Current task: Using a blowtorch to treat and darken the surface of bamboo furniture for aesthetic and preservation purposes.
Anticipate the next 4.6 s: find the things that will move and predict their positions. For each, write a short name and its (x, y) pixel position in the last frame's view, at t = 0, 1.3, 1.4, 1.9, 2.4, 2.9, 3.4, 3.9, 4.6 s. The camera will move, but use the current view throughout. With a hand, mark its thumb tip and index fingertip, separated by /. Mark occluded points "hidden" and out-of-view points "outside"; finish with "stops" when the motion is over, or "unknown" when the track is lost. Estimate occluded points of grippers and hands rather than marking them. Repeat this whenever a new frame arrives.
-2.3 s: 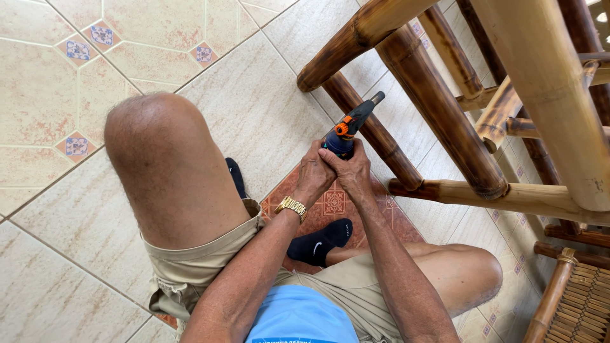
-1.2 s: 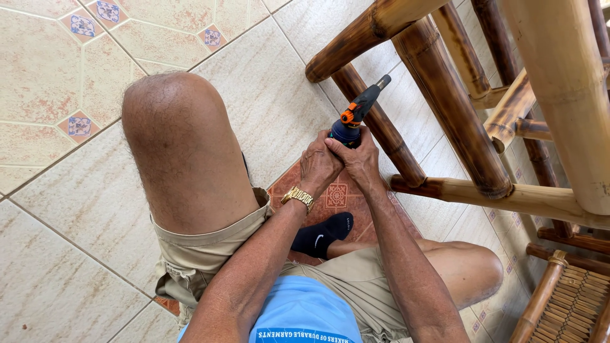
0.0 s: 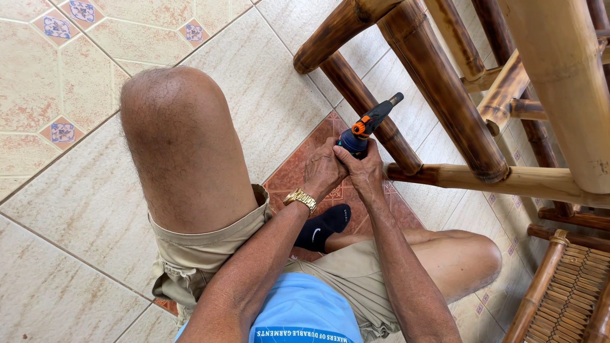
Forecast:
blowtorch with blue gas canister: (360, 132) (365, 146) (366, 147) (369, 151) (369, 160) (361, 138) (300, 77) (307, 61) (266, 101)
partly scorched bamboo furniture frame: (448, 95) (448, 95) (448, 95) (448, 95) (448, 95) (448, 95) (448, 95) (449, 97) (578, 21)
left hand: (349, 156)/(338, 145) (353, 169)/(343, 157) (353, 170)/(343, 158) (359, 179)/(347, 162) (357, 185)/(348, 164) (365, 160)/(352, 141) (329, 103)/(306, 89) (338, 89)/(315, 75) (297, 131)/(270, 106)
right hand: (336, 149)/(353, 141) (343, 160)/(357, 154) (344, 160)/(358, 155) (347, 163)/(362, 158) (353, 168)/(357, 158) (362, 159)/(360, 152) (377, 130)/(364, 128) (377, 135)/(371, 134) (434, 116)/(427, 105)

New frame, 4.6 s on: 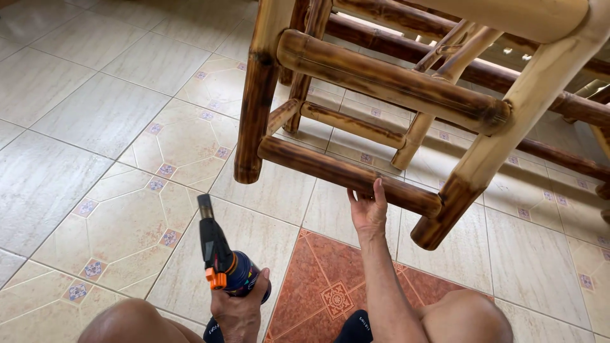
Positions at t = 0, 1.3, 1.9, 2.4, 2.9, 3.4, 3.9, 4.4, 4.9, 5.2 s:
blowtorch with blue gas canister: (230, 266) (373, 201) (478, 189) (477, 188) (465, 185) (461, 183) (455, 180) (452, 177) (446, 174) (442, 171)
partly scorched bamboo furniture frame: (393, 83) (439, 89) stops
left hand: (266, 273)/(237, 266) (363, 241)/(342, 203) (439, 215)/(437, 191) (442, 210)/(440, 189) (429, 207)/(425, 188) (426, 207)/(422, 185) (424, 203)/(418, 186) (419, 202)/(413, 184) (416, 201)/(407, 185) (413, 198)/(404, 182)
right hand: (378, 183)/(374, 174) (394, 203)/(377, 196) (447, 199)/(442, 188) (448, 199)/(442, 190) (438, 197)/(432, 186) (436, 196)/(431, 185) (428, 194)/(425, 183) (427, 192)/(422, 181) (421, 191)/(419, 177) (416, 189)/(413, 177)

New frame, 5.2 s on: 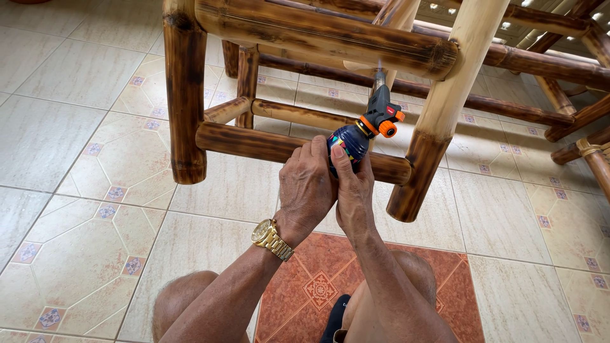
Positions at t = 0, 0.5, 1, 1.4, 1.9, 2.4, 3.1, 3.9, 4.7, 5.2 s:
blowtorch with blue gas canister: (362, 128) (356, 127) (348, 125) (344, 124) (336, 123) (329, 121) (323, 119) (309, 119) (300, 117) (292, 117)
left hand: (340, 162)/(326, 147) (335, 162)/(320, 148) (328, 162)/(313, 146) (325, 161)/(309, 145) (318, 160)/(301, 146) (313, 161)/(295, 145) (307, 157)/(289, 144) (296, 158)/(276, 144) (293, 158)/(270, 145) (286, 156)/(263, 148)
right hand: (340, 151)/(341, 141) (333, 152)/(334, 140) (327, 150)/(328, 138) (323, 150)/(326, 139) (316, 150)/(319, 141) (310, 149)/(313, 137) (303, 147)/(307, 134) (292, 148)/(294, 139) (283, 147)/(285, 137) (276, 146)/(279, 133)

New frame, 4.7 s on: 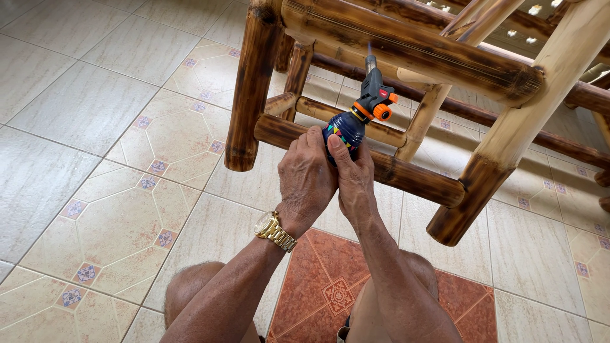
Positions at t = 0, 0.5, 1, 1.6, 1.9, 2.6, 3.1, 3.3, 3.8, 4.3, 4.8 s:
blowtorch with blue gas canister: (358, 114) (351, 113) (339, 110) (323, 105) (315, 102) (298, 96) (288, 94) (285, 95) (290, 100) (297, 103) (306, 107)
left hand: (344, 153)/(324, 137) (337, 151)/(317, 139) (328, 149)/(307, 137) (312, 142)/(292, 131) (304, 140)/(284, 129) (292, 135)/(271, 124) (288, 134)/(265, 125) (287, 135)/(264, 127) (287, 137)/(265, 131) (291, 140)/(269, 128) (297, 145)/(276, 127)
right hand: (337, 141)/(336, 132) (331, 139)/(331, 127) (321, 138)/(320, 125) (306, 133)/(306, 120) (299, 132)/(299, 119) (288, 128)/(285, 117) (281, 131)/(282, 115) (278, 132)/(279, 118) (276, 140)/(282, 123) (282, 141)/(288, 123) (286, 148)/(297, 127)

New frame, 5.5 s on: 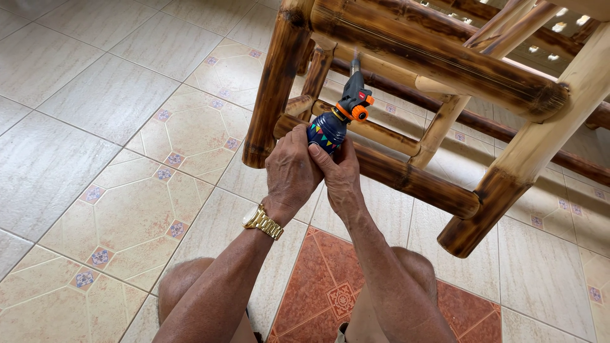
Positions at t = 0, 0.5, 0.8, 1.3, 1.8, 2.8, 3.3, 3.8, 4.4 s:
blowtorch with blue gas canister: (339, 114) (346, 118) (350, 119) (358, 125) (367, 131) (384, 133) (396, 133) (404, 135) (416, 139)
left hand: (324, 150)/(307, 129) (330, 155)/(313, 135) (334, 156)/(318, 133) (342, 162)/(326, 140) (349, 168)/(333, 146) (364, 169)/(348, 147) (373, 169)/(359, 144) (380, 171)/(368, 148) (390, 175)/(378, 149)
right hand: (315, 149)/(326, 131) (320, 151)/(331, 134) (324, 153)/(336, 133) (332, 158)/(343, 137) (340, 161)/(349, 140) (355, 162)/(365, 143) (366, 161)/(373, 144) (374, 162)/(382, 146) (384, 165)/(392, 148)

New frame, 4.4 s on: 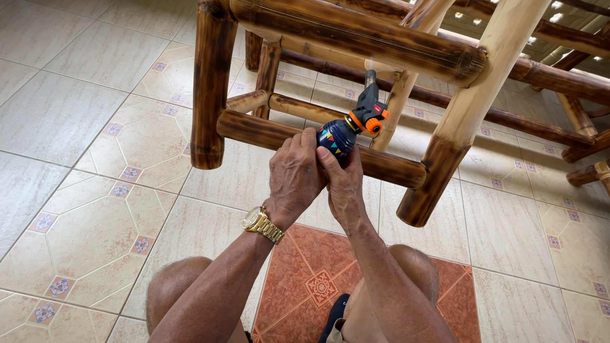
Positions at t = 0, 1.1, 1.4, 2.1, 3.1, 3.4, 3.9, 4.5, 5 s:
blowtorch with blue gas canister: (351, 123) (368, 128) (376, 130) (386, 133) (401, 137) (406, 138) (417, 143) (417, 144) (388, 135)
left hand: (333, 162)/(315, 137) (345, 164)/(333, 136) (351, 164)/(340, 136) (358, 167)/(349, 139) (372, 169)/(364, 141) (375, 171)/(369, 141) (386, 174)/(381, 145) (383, 174)/(379, 147) (362, 171)/(354, 143)
right hand: (324, 152)/(334, 135) (340, 154)/(348, 139) (346, 156)/(355, 140) (357, 156)/(364, 141) (370, 159)/(377, 145) (374, 159)/(382, 144) (383, 163)/(391, 149) (385, 163)/(390, 149) (360, 158)/(365, 144)

